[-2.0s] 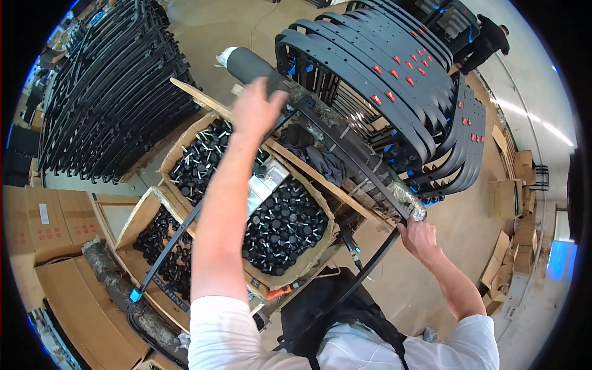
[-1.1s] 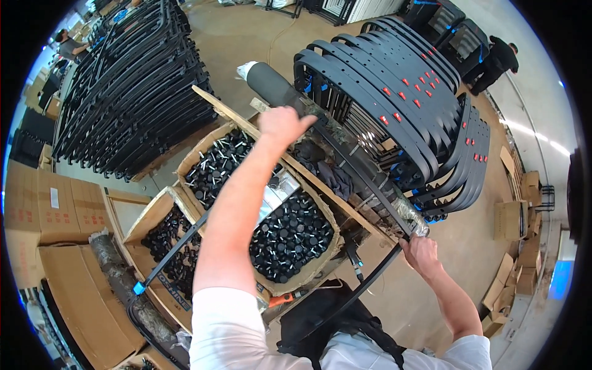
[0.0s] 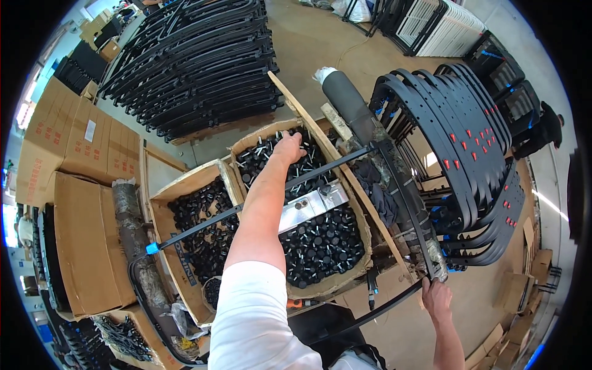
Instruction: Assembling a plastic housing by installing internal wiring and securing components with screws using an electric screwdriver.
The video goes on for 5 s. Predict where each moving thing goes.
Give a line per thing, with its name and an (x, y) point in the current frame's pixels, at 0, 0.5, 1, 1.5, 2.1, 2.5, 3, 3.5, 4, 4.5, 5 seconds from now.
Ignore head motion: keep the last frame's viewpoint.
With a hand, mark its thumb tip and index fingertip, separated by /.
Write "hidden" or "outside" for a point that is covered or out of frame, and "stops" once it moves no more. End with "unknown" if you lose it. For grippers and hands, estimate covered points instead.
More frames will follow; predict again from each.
black U-shaped metal frame with blue clips: (278, 189) (272, 187) (272, 187) (272, 187) (269, 179) (254, 182) (241, 180) (243, 181) (253, 174) (253, 174) (262, 166)
black knob bolt: (296, 139) (277, 161) (269, 207) (242, 196) (240, 192) (242, 188) (220, 182) (230, 186) (234, 182) (231, 184) (247, 184)
black knob bolt: (292, 141) (271, 168) (263, 252) (243, 312) (244, 328) (272, 339) (308, 347) (309, 344) (318, 342) (319, 338) (322, 336)
left hand: (303, 155)/(297, 142) (270, 157)/(273, 160) (258, 254)/(272, 250) (244, 311)/(253, 305) (251, 334)/(250, 322) (277, 344)/(273, 330) (311, 353)/(309, 341) (313, 350)/(314, 339) (320, 347)/(325, 339) (320, 343)/(322, 336) (322, 343)/(324, 333)
right hand: (427, 279)/(433, 289) (363, 221)/(366, 206) (263, 217)/(270, 212) (248, 201)/(245, 192) (239, 195)/(244, 186) (242, 197)/(257, 193) (221, 193)/(223, 180) (232, 195)/(237, 183) (226, 195)/(251, 179) (226, 192)/(249, 178) (266, 191)/(267, 180)

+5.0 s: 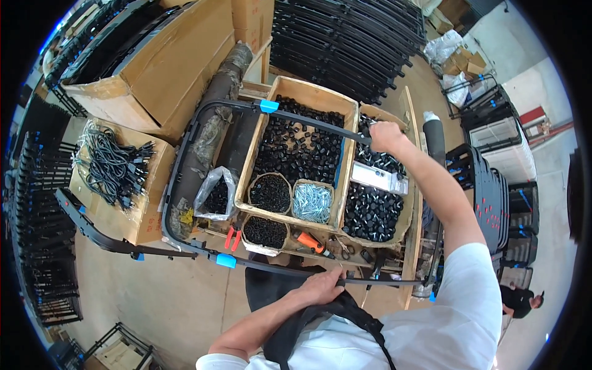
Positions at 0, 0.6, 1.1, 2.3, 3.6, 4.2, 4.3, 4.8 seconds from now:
black U-shaped metal frame with blue clips: (352, 135) (348, 134) (339, 134) (344, 135) (333, 135) (344, 136) stops
black knob bolt: (367, 132) (364, 125) (358, 126) (363, 126) (355, 129) (367, 135) stops
left hand: (338, 287)/(342, 280) (343, 289)/(346, 279) (338, 286)/(343, 272) (338, 293)/(342, 278) (340, 294)/(343, 267) (338, 293)/(343, 280) (338, 293)/(343, 280) (339, 291)/(340, 276)
right hand: (379, 146)/(380, 141) (364, 132)/(369, 129) (357, 126)/(370, 124) (357, 131)/(373, 132) (357, 130)/(370, 125) (366, 156)/(383, 149) (369, 153)/(380, 142) (375, 138)/(376, 136)

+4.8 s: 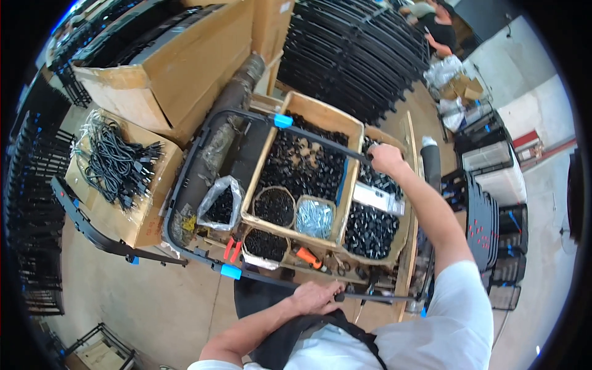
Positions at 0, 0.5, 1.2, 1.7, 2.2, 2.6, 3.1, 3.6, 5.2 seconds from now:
black U-shaped metal frame with blue clips: (352, 154) (348, 148) (356, 150) (368, 155) (355, 150) (368, 152) (367, 156) (359, 153) (359, 153)
black power cord with exposed wires: hidden hidden (100, 182) (102, 169) (83, 161) (35, 142) (223, 246) (247, 262) (278, 338)
left hand: (339, 304)/(340, 289) (344, 304)/(347, 291) (116, 179)/(112, 178) (104, 173)/(106, 175) (67, 168)/(70, 173) (40, 143)/(52, 137) (228, 256)/(236, 257) (244, 280)/(244, 284) (247, 319)/(247, 310)
right hand: (378, 159)/(379, 157) (365, 156)/(368, 151) (344, 299)/(347, 290) (353, 303)/(363, 296) (341, 288)/(345, 283) (354, 290)/(356, 281) (341, 291)/(350, 281) (302, 239)/(297, 236) (284, 344)/(276, 343)

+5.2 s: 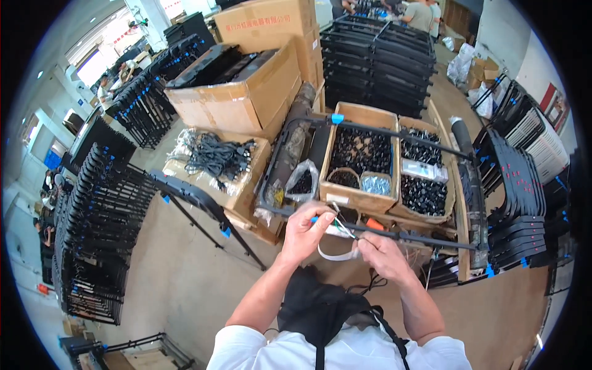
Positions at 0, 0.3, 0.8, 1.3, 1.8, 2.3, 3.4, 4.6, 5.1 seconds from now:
black power cord with exposed wires: (356, 238) (345, 255) (315, 247) (306, 245) (296, 239) (294, 241) (283, 245) (279, 249) (280, 248)
left hand: (332, 217)/(332, 212) (319, 230)/(321, 232) (295, 225)/(300, 230) (293, 228)/(298, 230) (293, 235)/(296, 237) (287, 237)/(291, 236) (280, 228)/(284, 230) stops
right hand: (362, 240)/(355, 250) (345, 258)/(346, 260) (316, 252)/(319, 253) (305, 247)/(305, 248) (297, 239)/(299, 240) (299, 242)/(297, 249) (288, 244)/(289, 248) (281, 252)/(278, 257) (280, 254)/(280, 258)

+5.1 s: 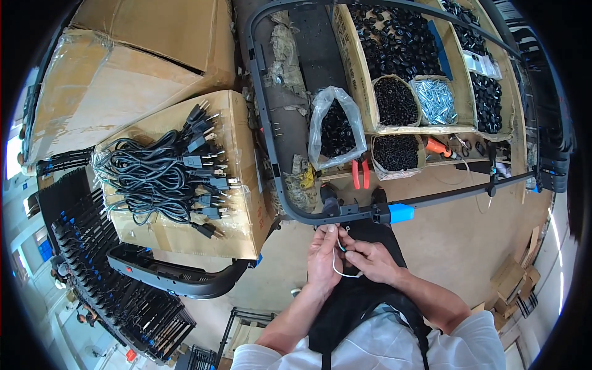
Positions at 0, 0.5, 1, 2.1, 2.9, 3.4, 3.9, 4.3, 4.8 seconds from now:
black power cord with exposed wires: (344, 250) (341, 249) (340, 248) (335, 231) (333, 181) (315, 184) (318, 178) (328, 178) (330, 171)
left hand: (330, 227)/(336, 227) (332, 225)/(335, 226) (327, 225)/(330, 226) (343, 254)/(345, 247) (334, 233)/(340, 226) (328, 214)/(334, 213) (331, 211)/(337, 211) (337, 209)/(343, 207) (339, 205)/(346, 203)
right hand: (348, 256)/(347, 256) (346, 254)/(343, 256) (346, 251)/(341, 253) (342, 230)/(336, 238) (346, 127)/(345, 140) (295, 154)/(308, 157) (336, 125)/(335, 124) (348, 125)/(352, 126) (342, 126)/(349, 122)

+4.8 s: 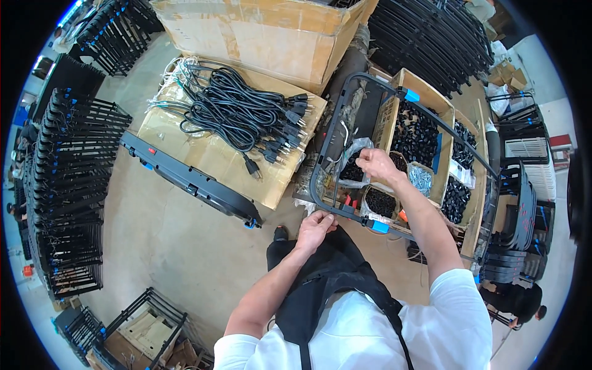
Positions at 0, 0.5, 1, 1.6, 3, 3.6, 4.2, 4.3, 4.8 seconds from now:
black power cord with exposed wires: (336, 190) (334, 195) (332, 198) (341, 194) (345, 194) (328, 214) (324, 213) (324, 212) (315, 208)
small black strain relief clip: (358, 161) (354, 230) (325, 216) (317, 214) (321, 216) (322, 223) (322, 220) (323, 219) (320, 215)
red-handled pliers: (352, 201) (352, 201) (352, 201) hidden hidden (350, 199) (332, 246) (331, 247) (336, 250)
left hand: (331, 216)/(335, 218) (329, 216)/(331, 217) (326, 212)/(326, 217) (319, 222)/(321, 217) (320, 221)/(321, 222) (322, 225)/(324, 229) (320, 223)/(323, 228) (319, 222)/(322, 228) (315, 218)/(319, 220)
right hand: (358, 165)/(362, 166) (358, 230)/(354, 226) (331, 214)/(325, 213) (325, 220)/(324, 215) (326, 225)/(326, 219) (346, 204)/(346, 210) (325, 259)/(340, 239) (324, 260)/(339, 239) (327, 266)/(340, 233)

